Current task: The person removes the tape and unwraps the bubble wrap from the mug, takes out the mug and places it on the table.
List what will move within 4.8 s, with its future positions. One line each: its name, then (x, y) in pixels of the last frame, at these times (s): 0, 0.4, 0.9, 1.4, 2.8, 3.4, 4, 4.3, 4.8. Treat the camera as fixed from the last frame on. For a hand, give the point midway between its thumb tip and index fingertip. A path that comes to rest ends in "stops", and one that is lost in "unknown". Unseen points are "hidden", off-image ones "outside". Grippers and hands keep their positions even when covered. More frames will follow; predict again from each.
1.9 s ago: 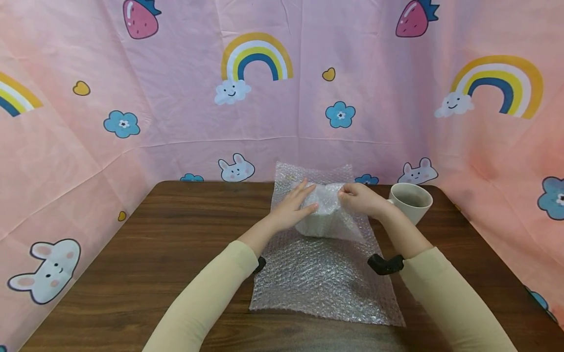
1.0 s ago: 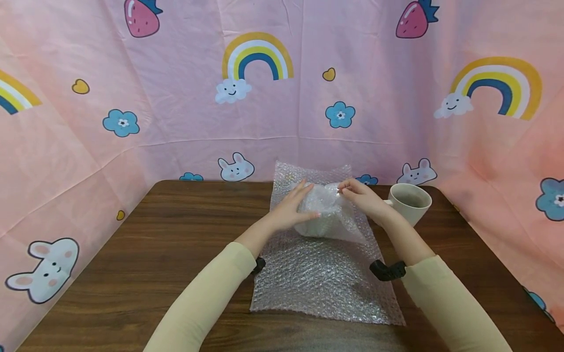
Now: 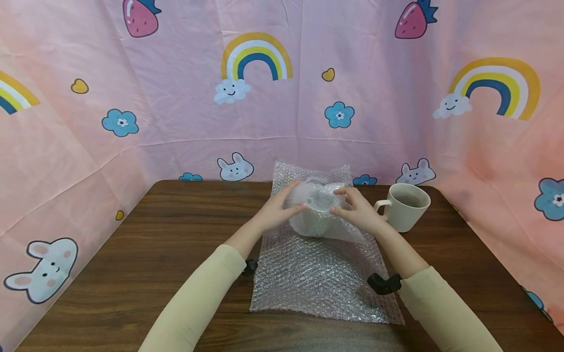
left hand: (293, 192) (277, 186) (262, 187) (255, 193) (245, 185) (274, 189) (299, 206) (304, 211) (306, 211)

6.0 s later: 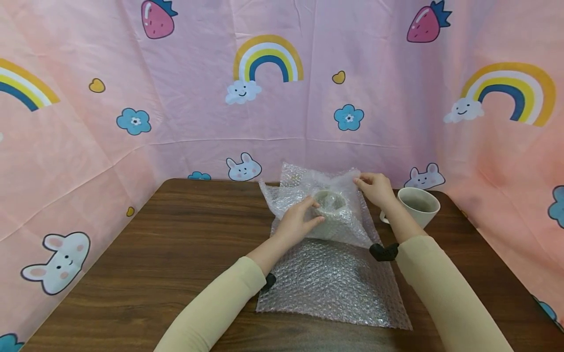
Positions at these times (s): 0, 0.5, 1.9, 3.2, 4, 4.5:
left hand: (314, 214) (314, 214) (314, 213) (306, 194) (304, 193) (297, 195)
right hand: (345, 178) (341, 178) (333, 188) (332, 195) (332, 195) unknown

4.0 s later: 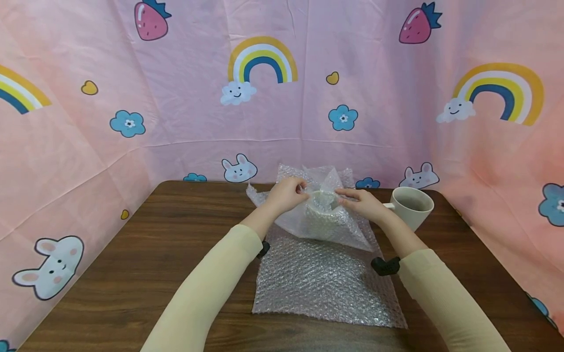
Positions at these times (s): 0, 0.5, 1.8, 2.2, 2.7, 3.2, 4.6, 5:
clear bubble wrap sheet: (316, 212) (315, 213) (312, 224) (311, 229) (310, 237) stops
left hand: (299, 193) (292, 195) (272, 239) (266, 262) (264, 288) (261, 291) (280, 280) (280, 280)

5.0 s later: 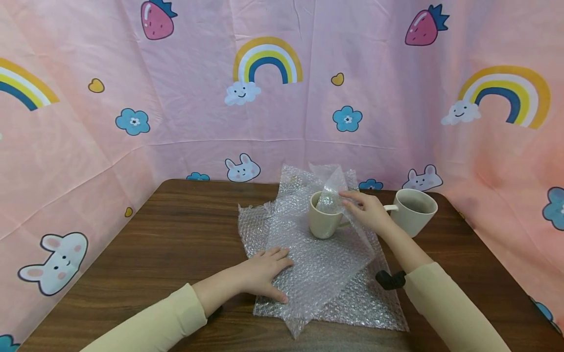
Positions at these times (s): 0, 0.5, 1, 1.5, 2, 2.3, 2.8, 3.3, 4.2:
right hand: (331, 198) (332, 208) (342, 204) (356, 199) (359, 208) (354, 222) (347, 231) (346, 234) (343, 233)

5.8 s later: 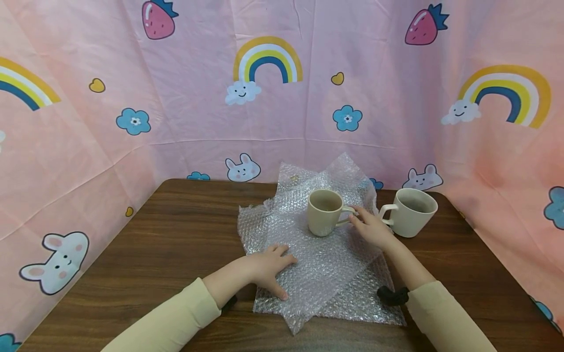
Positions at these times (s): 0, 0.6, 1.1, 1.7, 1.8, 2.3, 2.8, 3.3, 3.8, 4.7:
cream ceramic mug: (323, 212) (323, 213) (324, 212) (324, 213) (324, 213) (324, 213) (324, 214) (326, 216) (330, 215) (347, 215)
right hand: (339, 211) (340, 210) (340, 215) (339, 220) (339, 221) (339, 222) (339, 223) (341, 224) (347, 223) (366, 220)

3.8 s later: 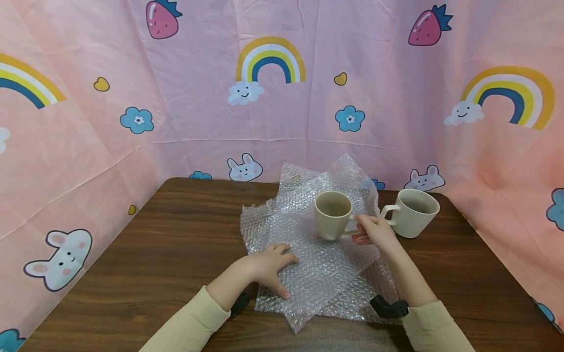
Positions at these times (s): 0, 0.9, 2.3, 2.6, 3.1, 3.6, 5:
cream ceramic mug: (332, 215) (349, 215) (393, 223) (400, 226) (411, 233) (423, 240) hidden
right hand: (349, 224) (369, 221) (416, 227) (425, 230) (438, 239) (448, 247) unknown

